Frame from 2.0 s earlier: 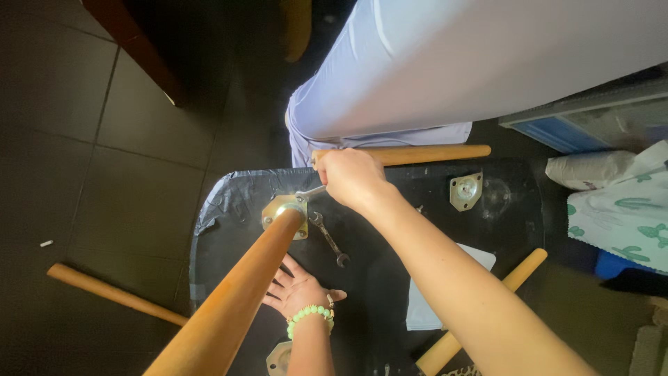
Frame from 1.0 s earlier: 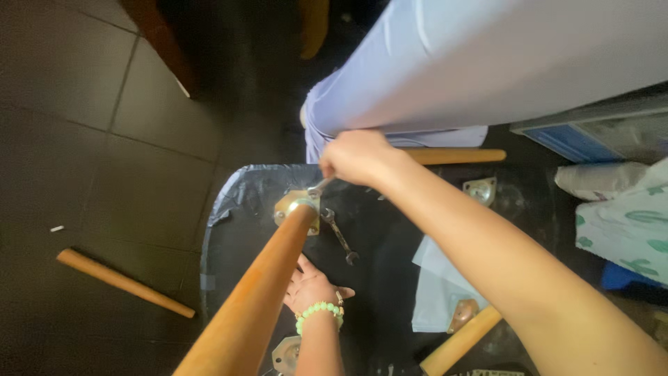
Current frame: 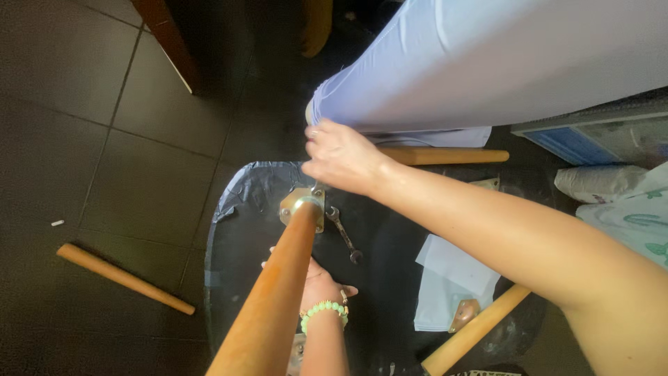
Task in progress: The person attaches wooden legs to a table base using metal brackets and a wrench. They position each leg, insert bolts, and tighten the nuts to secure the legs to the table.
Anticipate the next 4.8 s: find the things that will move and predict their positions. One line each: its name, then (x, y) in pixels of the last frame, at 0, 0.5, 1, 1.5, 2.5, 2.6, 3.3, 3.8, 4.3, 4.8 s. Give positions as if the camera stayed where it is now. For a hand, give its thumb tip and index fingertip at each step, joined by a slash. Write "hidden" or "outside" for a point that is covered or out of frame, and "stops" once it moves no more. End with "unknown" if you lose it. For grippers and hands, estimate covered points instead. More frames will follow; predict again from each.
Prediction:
silver open-ended wrench: (317, 184) hidden hidden hidden (285, 189) (281, 195) (309, 215) (332, 226) (335, 188) (319, 178)
left hand: (294, 203)/(281, 179) (288, 200)/(278, 184) (285, 193)/(280, 186) (287, 207)/(283, 205) (283, 193)/(288, 194) (289, 201)/(294, 203) (330, 265)/(271, 253) (314, 205)/(286, 201) (309, 194)/(296, 203) (308, 198)/(298, 207)
right hand: (319, 169)/(324, 171) (269, 176)/(264, 173) (304, 190)/(296, 190) (312, 208)/(315, 191) (269, 190)/(279, 188) (267, 201)/(285, 196) (311, 229)/(310, 232) (344, 238)/(336, 228) (369, 160)/(359, 175) (329, 146)/(341, 142)

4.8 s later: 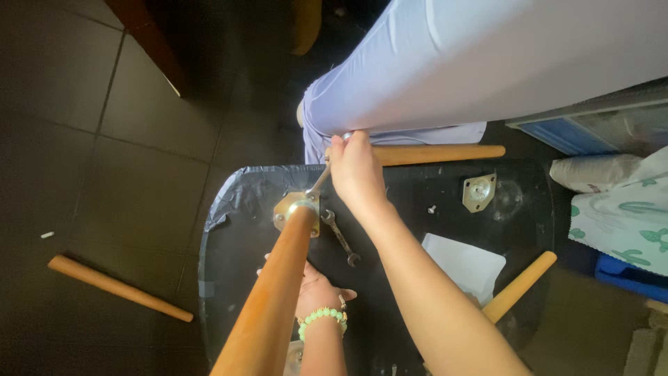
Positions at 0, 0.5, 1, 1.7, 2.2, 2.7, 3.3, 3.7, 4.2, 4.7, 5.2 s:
silver open-ended wrench: (327, 171) (315, 185) hidden hidden (338, 223) (383, 195) (371, 194) (370, 190) (354, 172) (347, 214) (369, 217)
left hand: (316, 194)/(307, 203) (316, 196)/(307, 197) (304, 199)/(300, 200) (282, 182)/(295, 195) (343, 286)/(290, 254) (375, 295)/(306, 246) (372, 299)/(302, 250) (373, 296)/(299, 250) (371, 297)/(298, 249) (338, 260)/(296, 250) (362, 287)/(296, 248)
right hand: (335, 138)/(348, 133) (312, 195)/(312, 183) (309, 192)/(306, 192) (275, 187)/(290, 200) (342, 235)/(340, 215) (405, 187)/(396, 187) (392, 180)/(394, 174) (385, 169)/(394, 157) (337, 198)/(333, 183) (348, 216)/(337, 209) (386, 229)/(382, 216)

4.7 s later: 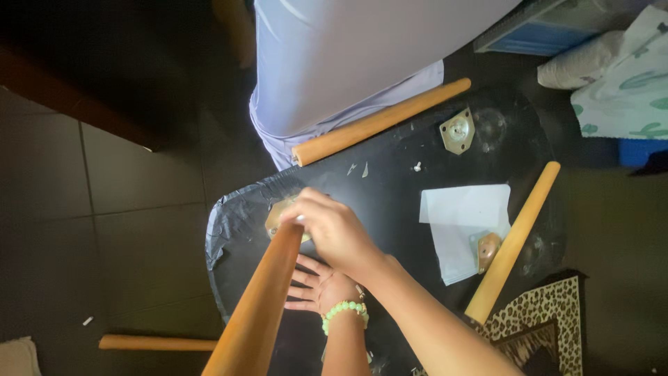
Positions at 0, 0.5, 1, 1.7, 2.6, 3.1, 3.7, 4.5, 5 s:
silver open-ended wrench: (300, 218) (335, 207) (335, 212) (335, 200) (339, 176) (311, 169) (302, 134) (230, 186) (246, 215)
left hand: (336, 251)/(293, 256) (367, 269)/(290, 256) (378, 270)/(294, 256) (345, 261)/(257, 250) (321, 243)/(305, 254) (316, 245)/(300, 255) stops
right hand: (301, 219)/(287, 218) (356, 213)/(348, 201) (360, 225)/(345, 210) (353, 202)/(344, 193) (358, 159)/(359, 153) (322, 128)/(320, 124) (291, 135)/(311, 127) (224, 194)/(232, 172) (238, 234)/(248, 211)

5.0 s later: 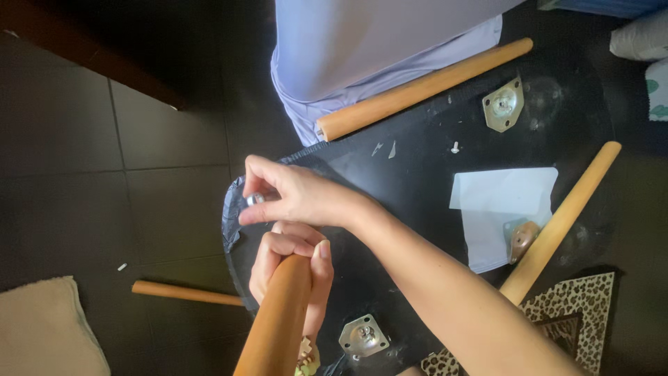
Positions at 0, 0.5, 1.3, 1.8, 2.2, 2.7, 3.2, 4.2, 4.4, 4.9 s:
silver open-ended wrench: (256, 200) (302, 204) (364, 199) (341, 204) (350, 197) (333, 153) (288, 116) (275, 187) (272, 194) (274, 193)
left hand: (326, 244)/(309, 252) (325, 245)/(307, 253) (328, 249)/(314, 260) (326, 245)/(310, 256) (328, 247)/(311, 258) (324, 243)/(307, 255) (327, 238)/(311, 246) (346, 235)/(330, 244) (344, 233)/(328, 241) (338, 231)/(323, 241)
right hand: (245, 220)/(257, 196) (297, 213)/(293, 206) (382, 216)/(373, 194) (360, 220)/(349, 197) (366, 208)/(357, 191) (342, 123)/(351, 124) (283, 127)/(284, 109) (260, 197)/(268, 199) (260, 203)/(277, 211) (263, 206)/(270, 202)

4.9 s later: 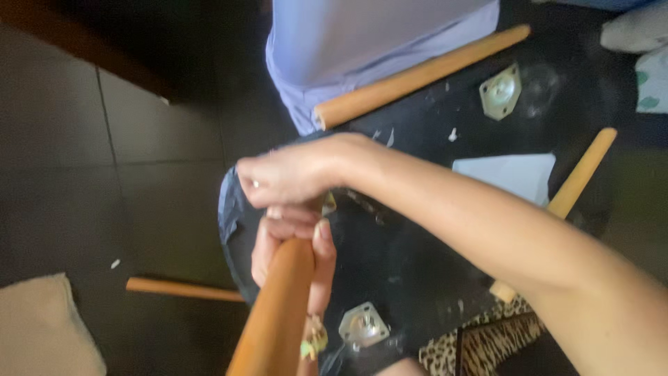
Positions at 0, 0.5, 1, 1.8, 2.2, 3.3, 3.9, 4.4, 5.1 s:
silver open-ended wrench: (257, 185) hidden hidden (353, 162) (358, 168) (348, 184) (337, 161) (347, 133) (343, 193)
left hand: (322, 222)/(307, 233) (318, 221)/(299, 233) (318, 223)/(302, 232) (320, 224)/(305, 240) (312, 223)/(294, 240) stops
right hand: (244, 198)/(254, 194) (221, 154)/(232, 156) (226, 209)/(234, 210) (328, 158)/(320, 165) (384, 150)/(366, 159) (367, 189)/(358, 181) (357, 154)/(355, 151) (372, 135)/(371, 127) (359, 207)/(356, 191)

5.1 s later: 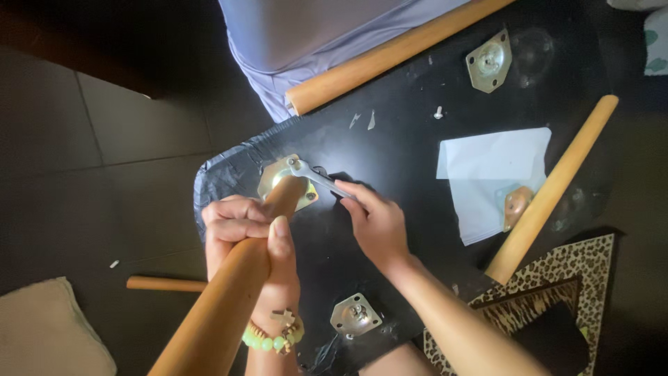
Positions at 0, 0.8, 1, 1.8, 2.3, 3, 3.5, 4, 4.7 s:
silver open-ended wrench: (328, 184) (325, 181) (328, 169) (291, 127) (199, 167) (265, 186) (320, 168) (319, 161) (314, 159)
left hand: (287, 218)/(271, 235) (285, 216)/(266, 228) (284, 211)/(268, 225) (288, 210)/(272, 224) (289, 208)/(272, 222) (295, 211)/(276, 223) (296, 213)/(279, 225) stops
right hand: (344, 198)/(341, 181) (340, 197)/(335, 178) (343, 182)/(336, 166) (273, 74)/(274, 72) (192, 184)/(204, 162) (255, 193)/(258, 194) (339, 180)/(325, 162) (336, 161)/(325, 159) (345, 148)/(332, 148)

